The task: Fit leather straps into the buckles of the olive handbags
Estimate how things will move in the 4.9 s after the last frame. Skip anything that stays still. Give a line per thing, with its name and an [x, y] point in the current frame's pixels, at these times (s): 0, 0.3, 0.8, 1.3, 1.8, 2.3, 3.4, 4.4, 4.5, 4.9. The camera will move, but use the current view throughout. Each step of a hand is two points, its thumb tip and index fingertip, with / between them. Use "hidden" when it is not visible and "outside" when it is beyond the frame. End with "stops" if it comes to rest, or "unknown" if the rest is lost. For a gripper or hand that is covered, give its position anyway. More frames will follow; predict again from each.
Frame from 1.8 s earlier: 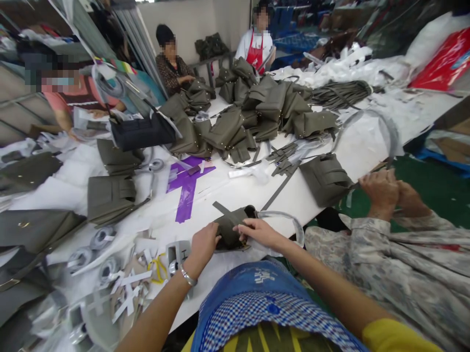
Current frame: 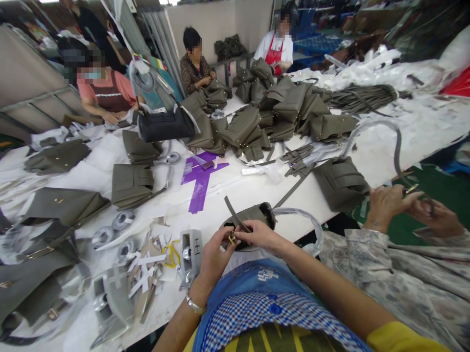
olive handbag: [248, 224] [247, 226] [245, 226] [242, 227] [240, 231] [240, 234] [243, 234] stops
plastic-wrapped olive strap: [308, 218] [305, 219] [303, 219] [305, 215] [301, 221] [303, 216] [278, 210] [281, 210] [278, 211] [287, 207]
left hand: [236, 242]/[233, 229] [230, 241]/[228, 230] [233, 242]/[232, 227] [224, 229]/[226, 219] [238, 236]/[240, 228] [245, 231]/[249, 228] [257, 228]/[257, 217] [257, 225]/[263, 222] stops
right hand: [234, 234]/[236, 235] [233, 235]/[235, 234] [233, 231]/[236, 233] [252, 229]/[248, 238] [244, 227]/[246, 242] [232, 222]/[226, 219] [269, 209]/[266, 211] [274, 210]/[270, 210] [275, 209]/[271, 209] [272, 212]/[269, 210]

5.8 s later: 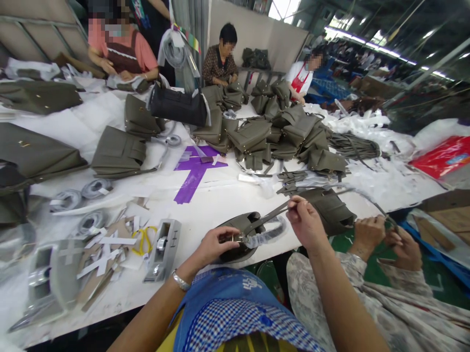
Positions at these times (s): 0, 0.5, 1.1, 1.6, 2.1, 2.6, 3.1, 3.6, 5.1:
olive handbag: [236, 237] [234, 237] [234, 239] [229, 238] [227, 241] [228, 246] [230, 240] [230, 242] [227, 240]
plastic-wrapped olive strap: [268, 223] [260, 233] [269, 228] [266, 226] [242, 236] [238, 233] [237, 229] [239, 238] [232, 240]
left hand: [239, 245]/[240, 233] [237, 245]/[236, 234] [237, 250]/[238, 236] [235, 245]/[237, 234] [199, 237]/[199, 233] [229, 246]/[227, 230] [223, 246]/[224, 237] [222, 253]/[221, 241] [190, 256]/[189, 250]
right hand: [301, 201]/[294, 201] [266, 232]/[274, 248] [241, 254]/[240, 241] [237, 247]/[237, 238] [238, 244]/[231, 233] [227, 226]/[227, 233] [237, 222]/[239, 230] [227, 239]/[234, 246] [236, 245]/[229, 234]

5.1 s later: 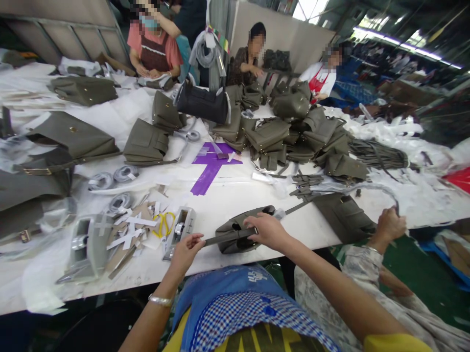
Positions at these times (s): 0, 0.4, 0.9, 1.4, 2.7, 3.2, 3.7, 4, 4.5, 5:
olive handbag: [242, 231] [244, 228] [259, 229] [261, 238] [263, 233] [263, 233] [264, 235] [265, 234] [270, 234] [269, 236]
plastic-wrapped olive strap: [246, 232] [284, 215] [281, 218] [281, 214] [283, 213] [285, 210] [285, 210] [284, 206] [284, 201] [283, 203]
left hand: [207, 241]/[205, 236] [216, 229]/[218, 220] [256, 227]/[255, 233] [262, 233]/[265, 226] [256, 222]/[269, 215] [259, 220]/[267, 223] [257, 220]/[265, 223] [255, 223]/[263, 224] [255, 223]/[262, 221] [258, 229]/[261, 226]
right hand: [250, 236]/[244, 225] [244, 227]/[238, 220] [272, 225]/[262, 230] [285, 208]/[273, 211] [250, 233]/[245, 228] [252, 233]/[246, 231] [249, 233]/[243, 232] [251, 232]/[246, 234] [253, 232]/[248, 234] [252, 234]/[249, 237]

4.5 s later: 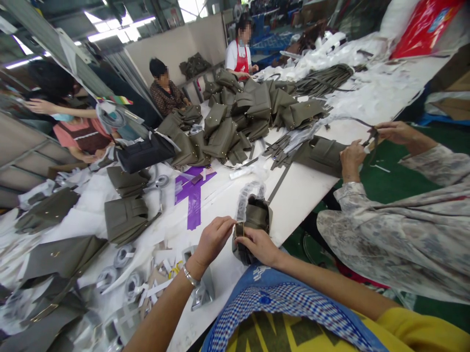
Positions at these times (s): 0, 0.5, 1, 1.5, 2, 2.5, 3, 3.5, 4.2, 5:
olive handbag: [253, 229] [253, 229] [253, 228] [255, 229] [255, 226] [247, 238] [248, 235] [249, 235] [249, 230] [212, 221]
plastic-wrapped olive strap: [248, 193] [249, 193] [252, 192] [250, 201] [246, 200] [247, 199] [249, 196] [252, 193] [250, 191] [193, 181]
left hand: [234, 230]/[239, 224] [239, 233]/[242, 227] [243, 237]/[244, 233] [242, 249]/[245, 248] [241, 251]/[238, 246] [241, 241]/[242, 238] [236, 240]/[239, 235] [240, 235]/[240, 233] [240, 236]/[241, 234] [178, 214]/[173, 214]
right hand: [238, 238]/[237, 242] [239, 239]/[241, 243] [241, 238]/[241, 242] [245, 244]/[240, 244] [238, 231]/[237, 230] [242, 228]/[241, 224] [243, 237]/[242, 231] [245, 234]/[243, 228] [245, 234]/[242, 227] [229, 205]/[223, 204]

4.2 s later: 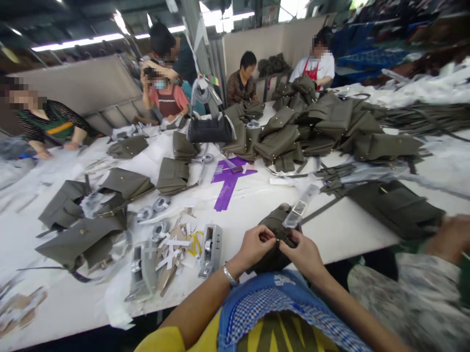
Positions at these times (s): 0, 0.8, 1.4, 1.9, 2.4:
olive handbag: [273, 240] [239, 212] [148, 154] stops
plastic-wrapped olive strap: [303, 203] [251, 169] hidden hidden hidden
olive handbag: [279, 144] [279, 144] [279, 144] [280, 155] [261, 218]
left hand: [275, 240]/[275, 239] [228, 192]/[223, 189] [212, 180]/[212, 177] [246, 173]/[249, 176] [258, 195]/[257, 189]
right hand: [280, 241]/[278, 232] [281, 206]/[274, 202] [281, 145]/[283, 148] [285, 155]/[289, 149] [274, 236]/[267, 224]

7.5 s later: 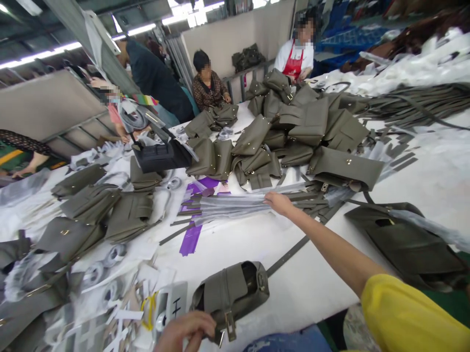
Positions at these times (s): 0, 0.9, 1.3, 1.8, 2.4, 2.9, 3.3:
olive handbag: [231, 294] [231, 344] stops
bundle of plastic-wrapped straps: [253, 203] [236, 229] stops
plastic-wrapped olive strap: hidden [195, 327] outside outside outside outside outside
left hand: [207, 330]/[215, 335] [185, 334]/[174, 341] outside/[191, 349] outside outside/[210, 330] outside outside
right hand: [265, 202]/[266, 203] [293, 343]/[285, 323] outside outside outside/[271, 338] outside/[270, 339] outside/[268, 337]

